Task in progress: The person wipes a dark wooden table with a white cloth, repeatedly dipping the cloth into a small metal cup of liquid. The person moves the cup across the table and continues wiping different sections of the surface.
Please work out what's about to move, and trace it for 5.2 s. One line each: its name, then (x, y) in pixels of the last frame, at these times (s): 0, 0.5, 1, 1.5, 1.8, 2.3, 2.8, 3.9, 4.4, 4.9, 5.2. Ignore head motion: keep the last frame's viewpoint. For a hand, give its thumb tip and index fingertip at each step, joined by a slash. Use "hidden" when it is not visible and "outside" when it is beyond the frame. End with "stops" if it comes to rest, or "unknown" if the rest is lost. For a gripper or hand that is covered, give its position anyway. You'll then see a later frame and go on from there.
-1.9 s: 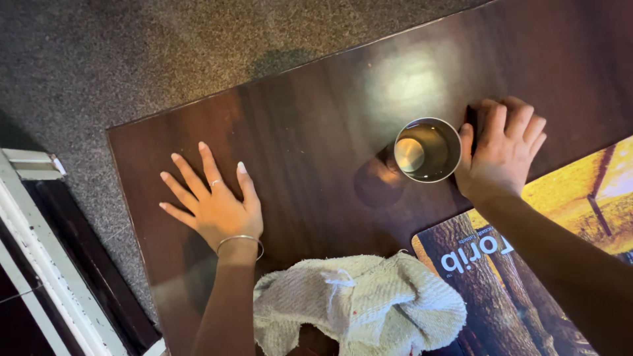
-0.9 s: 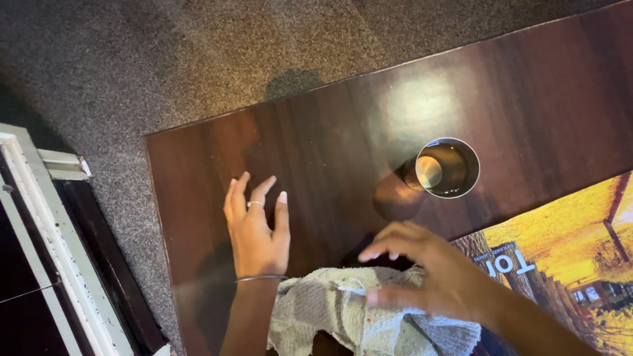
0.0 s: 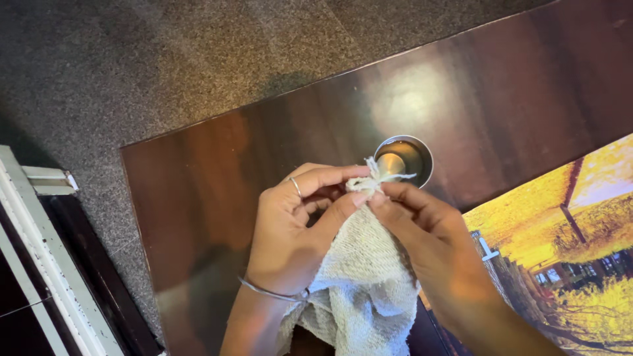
white cloth: (364, 277) (325, 292) (355, 281) (349, 286) (343, 292) (420, 261) (416, 270) (416, 264) (415, 263) (422, 260) (422, 259)
left hand: (361, 200)/(366, 172) (473, 237)/(450, 214) (485, 245)/(465, 188) (463, 227)/(461, 213) (455, 217)/(444, 217) (400, 196)/(366, 152) (402, 199)/(376, 141) (385, 191)/(374, 146) (411, 161)/(405, 142) (405, 153)/(406, 159) (404, 148)/(414, 148)
right hand: (382, 207)/(365, 200) (445, 238)/(437, 195) (491, 240)/(463, 235) (486, 230)/(471, 201) (480, 216)/(457, 210) (448, 166)/(450, 156) (405, 173)/(399, 162) (426, 170)/(419, 159) (422, 157)/(411, 157) (425, 162)/(428, 161) (430, 155)/(432, 156)

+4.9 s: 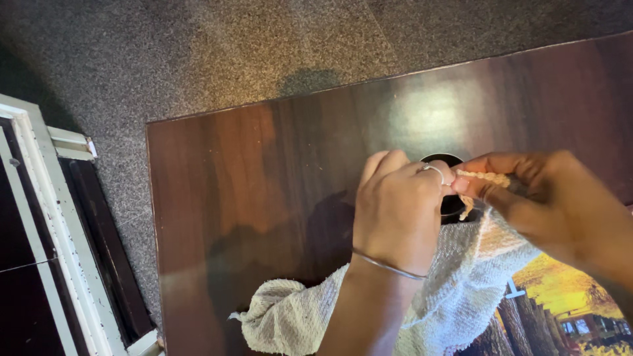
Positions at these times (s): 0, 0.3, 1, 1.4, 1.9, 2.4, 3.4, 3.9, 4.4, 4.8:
white cloth: (440, 287) (441, 286) (436, 285) (443, 293) (433, 293) (361, 317) (367, 267) (348, 247) (367, 233) (358, 237)
left hand: (449, 180)/(448, 186) (448, 174)/(460, 176) (449, 176)/(457, 168) (449, 181)/(453, 180) (428, 194)/(419, 161) (306, 270)/(303, 266) (232, 191)/(202, 162) (226, 193)/(200, 162) stops
right hand: (462, 188)/(463, 186) (468, 182)/(469, 182) (476, 191)/(472, 183) (475, 196)/(471, 186) (481, 218)/(474, 199) (337, 265)/(344, 242) (295, 216)/(283, 205) (272, 232)/(251, 217) (298, 176)/(294, 170) (314, 157)/(317, 152)

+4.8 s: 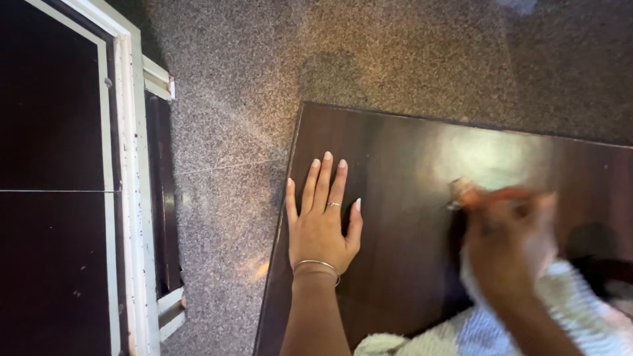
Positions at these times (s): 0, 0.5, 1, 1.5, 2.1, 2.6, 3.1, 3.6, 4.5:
white cloth: (514, 321) (514, 307) (518, 283) (502, 277) (506, 271) (509, 284) (530, 290) (530, 292) (515, 280)
right hand: (470, 204)/(478, 200) (390, 238)/(386, 227) (429, 187)/(426, 181) (488, 140)/(499, 139) (470, 152)/(483, 159) (372, 243)/(368, 227) (434, 213)/(440, 208) (505, 188)/(515, 194) (417, 190)/(422, 186)

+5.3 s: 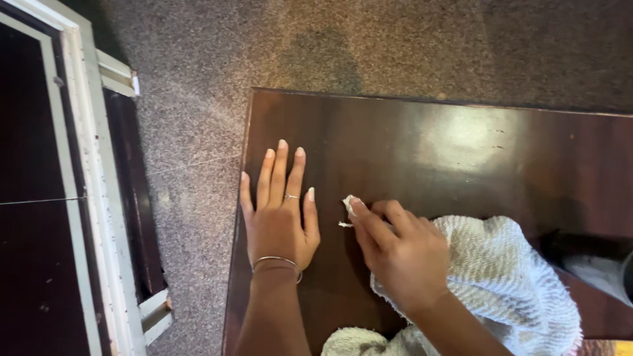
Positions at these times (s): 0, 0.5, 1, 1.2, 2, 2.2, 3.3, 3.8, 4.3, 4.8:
white cloth: (485, 287) (488, 296) (484, 277) (474, 274) (461, 244) (471, 242) (493, 307) (487, 335) (464, 345) (467, 325)
left hand: (308, 193)/(300, 149) (308, 194)/(299, 152) (307, 189)/(297, 148) (306, 188)/(296, 146) (305, 194)/(295, 151) (306, 194)/(295, 151) (296, 205)/(282, 165) (327, 245)/(264, 200) (321, 248)/(261, 203) (317, 246)/(256, 203)
right hand: (359, 215)/(363, 209) (356, 223)/(351, 206) (391, 152)/(397, 156) (343, 211)/(341, 200) (348, 182)/(341, 169) (414, 129)/(420, 120) (390, 266)/(371, 241) (383, 269)/(379, 257) (365, 260)/(351, 245) (385, 227)/(376, 211)

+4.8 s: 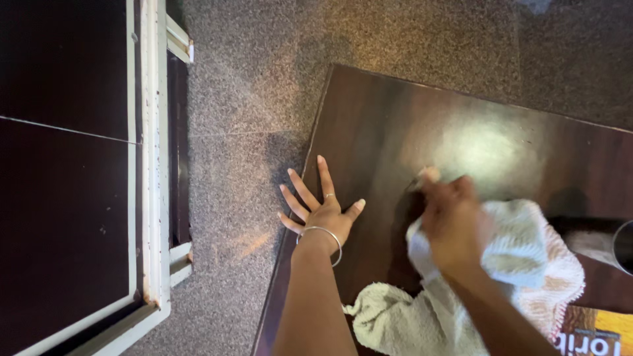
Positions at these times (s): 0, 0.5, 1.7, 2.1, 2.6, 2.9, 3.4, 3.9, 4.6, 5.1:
white cloth: (485, 277) (488, 263) (491, 246) (483, 226) (466, 232) (456, 211) (436, 199) (423, 185) (441, 194) (471, 265)
left hand: (363, 203)/(318, 158) (364, 203)/(318, 158) (349, 140)/(292, 139) (336, 132)/(290, 138) (335, 132)/(291, 140) (333, 135)/(293, 142) (330, 133)/(292, 140) (340, 135)/(296, 143) (334, 127)/(297, 139) (335, 123)/(290, 130)
right hand: (427, 195)/(422, 180) (444, 169)/(443, 160) (536, 155)/(541, 157) (413, 144)/(426, 148) (510, 130)/(516, 128) (363, 169)/(351, 156) (363, 126)/(353, 116) (356, 85)/(345, 74) (357, 101)/(348, 92) (367, 255)/(353, 239)

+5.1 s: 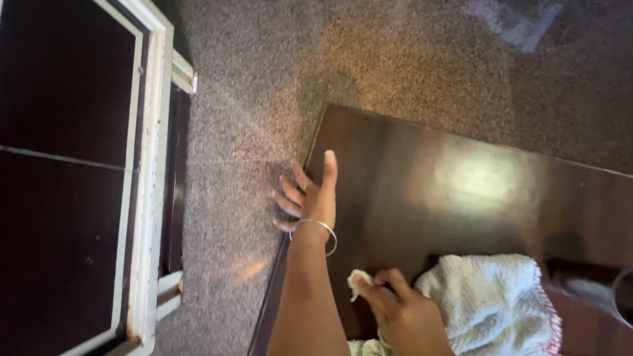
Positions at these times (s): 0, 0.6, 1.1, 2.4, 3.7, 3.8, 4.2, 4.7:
white cloth: (480, 307) (503, 334) (504, 329) outside outside outside outside outside
left hand: (335, 161)/(291, 165) (367, 242)/(317, 216) (363, 242)/(314, 219) (450, 291)/(428, 258) outside outside outside/(631, 332) outside
right hand: (371, 294)/(356, 277) (405, 274)/(393, 255) (455, 230)/(457, 227) outside outside/(625, 296) outside/(628, 303) outside/(628, 310) outside

